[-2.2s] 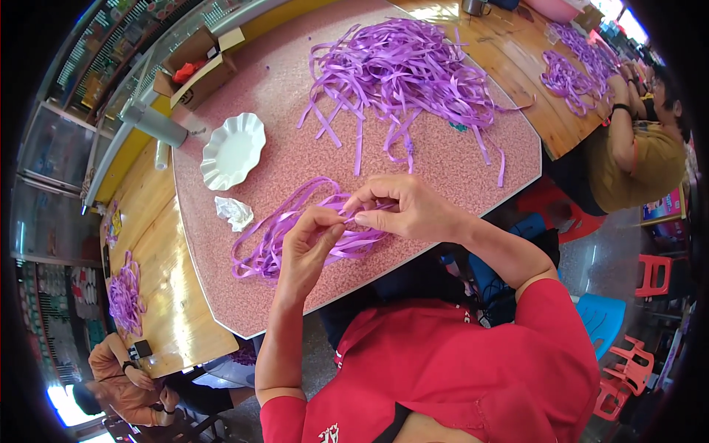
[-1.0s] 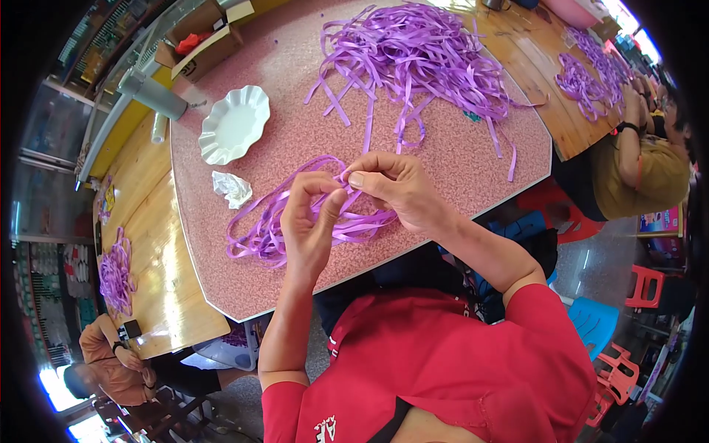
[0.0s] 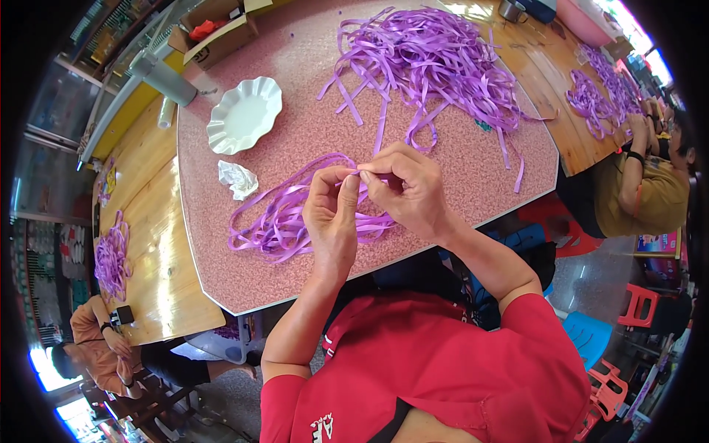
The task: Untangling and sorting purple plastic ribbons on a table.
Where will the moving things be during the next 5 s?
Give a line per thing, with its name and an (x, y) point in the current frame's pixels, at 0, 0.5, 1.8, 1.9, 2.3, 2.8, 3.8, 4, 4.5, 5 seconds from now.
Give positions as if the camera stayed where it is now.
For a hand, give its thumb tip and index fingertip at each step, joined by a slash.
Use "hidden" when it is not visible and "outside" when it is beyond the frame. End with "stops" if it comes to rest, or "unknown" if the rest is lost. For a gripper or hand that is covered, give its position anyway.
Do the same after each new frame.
purple ribbon strand: (359, 173) (361, 177) (360, 179) (359, 179) (359, 181) (362, 185) (366, 191) (367, 193) (377, 202) (373, 207)
left hand: (353, 178)/(353, 176) (358, 182)/(347, 177) (357, 189)/(351, 186) (355, 188)/(349, 185) (357, 191)/(350, 181) (361, 196)/(353, 186) (363, 198)/(358, 192) (363, 200)/(358, 193) (373, 212)/(373, 196) (351, 222)/(344, 207)
right hand: (370, 176)/(367, 171) (373, 175)/(366, 180) (372, 183)/(366, 181) (372, 182)/(366, 180) (371, 184)/(366, 182) (373, 191)/(369, 186) (377, 196)/(371, 189) (378, 198)/(373, 191) (389, 205)/(385, 199) (390, 215)/(388, 212)

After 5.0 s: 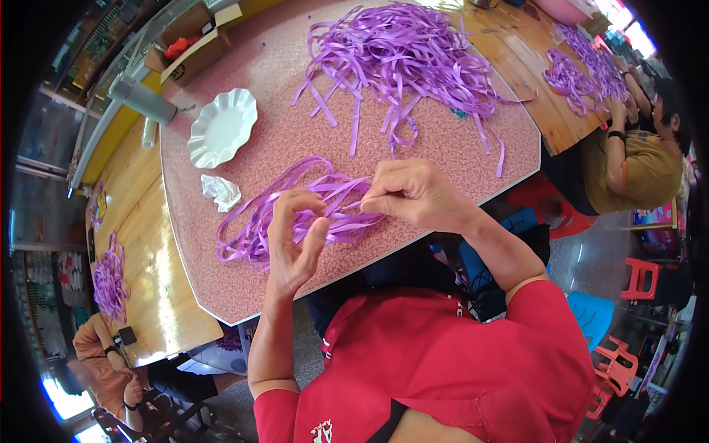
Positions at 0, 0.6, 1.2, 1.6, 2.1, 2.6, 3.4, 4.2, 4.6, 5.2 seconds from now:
purple ribbon strand: (350, 206) (375, 235) (436, 175) (384, 147) (319, 188) (313, 197) (325, 191) (332, 194) (327, 194) (334, 192)
left hand: (330, 223)/(322, 209) (365, 245)/(358, 239) (357, 177)/(352, 170) (234, 208)/(233, 207) (313, 194)/(316, 196) (307, 199)/(310, 208) (276, 182)/(312, 204) (325, 201)/(328, 203) (316, 192)/(325, 196) (327, 198)/(331, 199)
right hand: (368, 212)/(365, 210) (397, 235)/(397, 232) (580, 188)/(558, 198) (537, 93)/(527, 86) (331, 204)/(313, 181) (322, 205)/(316, 198) (340, 192)/(337, 184) (344, 195)/(331, 188) (341, 195)/(335, 187) (351, 191)/(338, 186)

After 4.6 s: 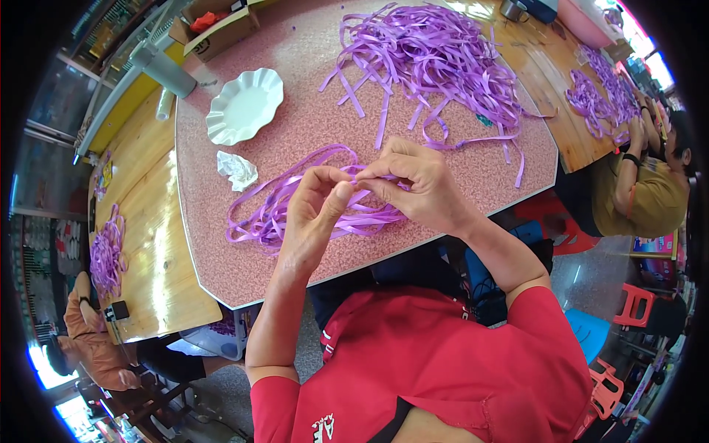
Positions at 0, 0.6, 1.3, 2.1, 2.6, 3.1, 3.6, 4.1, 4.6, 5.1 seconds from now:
left hand: (344, 179)/(352, 184) (354, 187)/(356, 188) (355, 190)/(348, 185) (337, 174)/(355, 175) (349, 186)/(347, 177) (355, 182)/(351, 180) (349, 187)/(357, 176) (353, 181)/(344, 173) (349, 182)/(341, 176) (345, 183)/(342, 174)
right hand: (369, 184)/(364, 176) (380, 182)/(367, 175) (369, 179)/(362, 179) (365, 193)/(362, 186) (363, 187)/(362, 178) (368, 176)/(367, 175) (370, 165)/(362, 176) (366, 169)/(358, 174) stops

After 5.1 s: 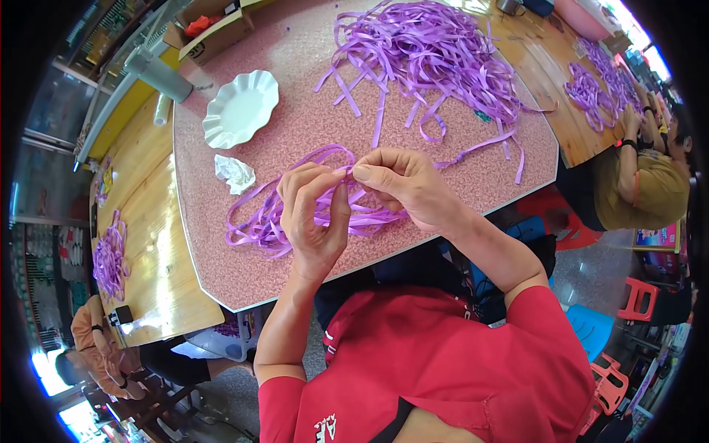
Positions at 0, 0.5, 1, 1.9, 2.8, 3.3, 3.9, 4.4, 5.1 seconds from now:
purple ribbon strand: (349, 172) (353, 184) (359, 188) (365, 190) (440, 167) (433, 165) (408, 208) (387, 234) (340, 166)
left hand: (341, 184)/(337, 175) (345, 192)/(337, 185) (353, 195)/(347, 188) (355, 202)/(347, 183) (339, 246)/(333, 240) (297, 219)/(287, 216) (395, 218)/(412, 195) (371, 241)/(369, 232) (142, 237)/(152, 244)
right hand: (361, 170)/(351, 176) (364, 188)/(358, 181) (367, 195)/(361, 184) (378, 196)/(372, 190) (364, 234)/(365, 230) (460, 161)/(458, 149) (417, 222)/(409, 212) (409, 233)/(405, 228) (491, 139)/(488, 141)

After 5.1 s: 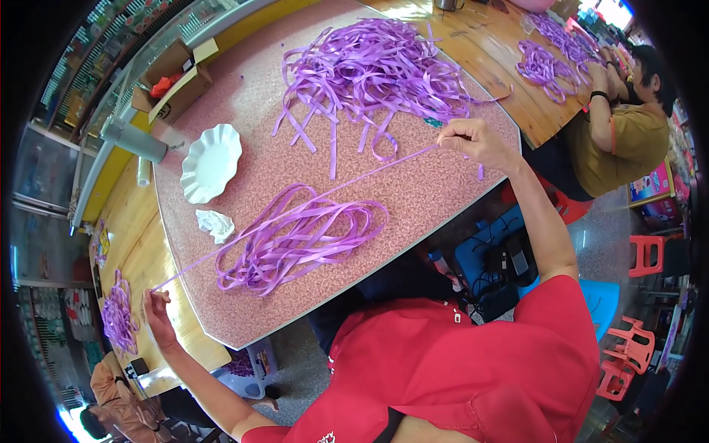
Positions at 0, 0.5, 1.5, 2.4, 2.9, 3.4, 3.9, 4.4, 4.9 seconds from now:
purple ribbon strand: (305, 202) (327, 204) (324, 212) (374, 227) (327, 225) (330, 213) (335, 218) (346, 225) (335, 220)
left hand: (144, 292)/(154, 298) (210, 261)/(215, 250) (343, 207)/(366, 174) (289, 227)/(299, 206) (335, 233)/(338, 222) (328, 226)/(330, 216) (329, 229)/(331, 217) (344, 233)/(342, 221) (334, 228)/(331, 216)
right hand: (444, 142)/(443, 145) (427, 170)/(423, 168) (396, 224)/(393, 206) (439, 148)/(426, 122) (336, 232)/(325, 223) (336, 203)/(330, 199) (347, 210)/(341, 204) (347, 212)/(338, 210) (354, 215)/(340, 205)

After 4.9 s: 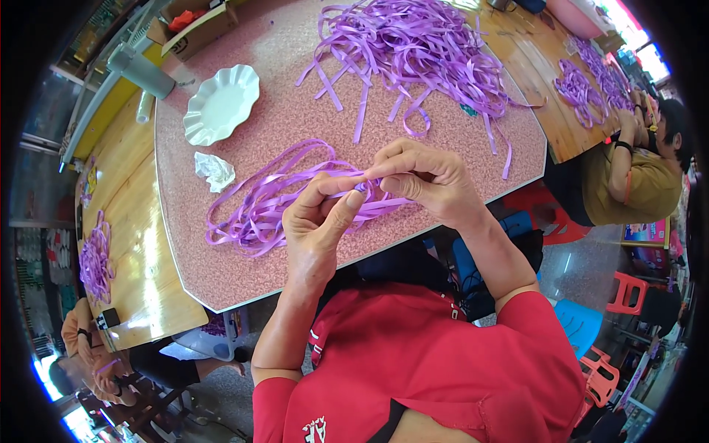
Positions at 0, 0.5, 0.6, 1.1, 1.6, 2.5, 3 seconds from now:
right hand: (385, 185)/(372, 171) (381, 185)/(374, 176) (382, 182)/(373, 176) (388, 184)/(376, 184) (383, 194)/(378, 185) (375, 189)/(367, 176) (377, 198)/(372, 182)

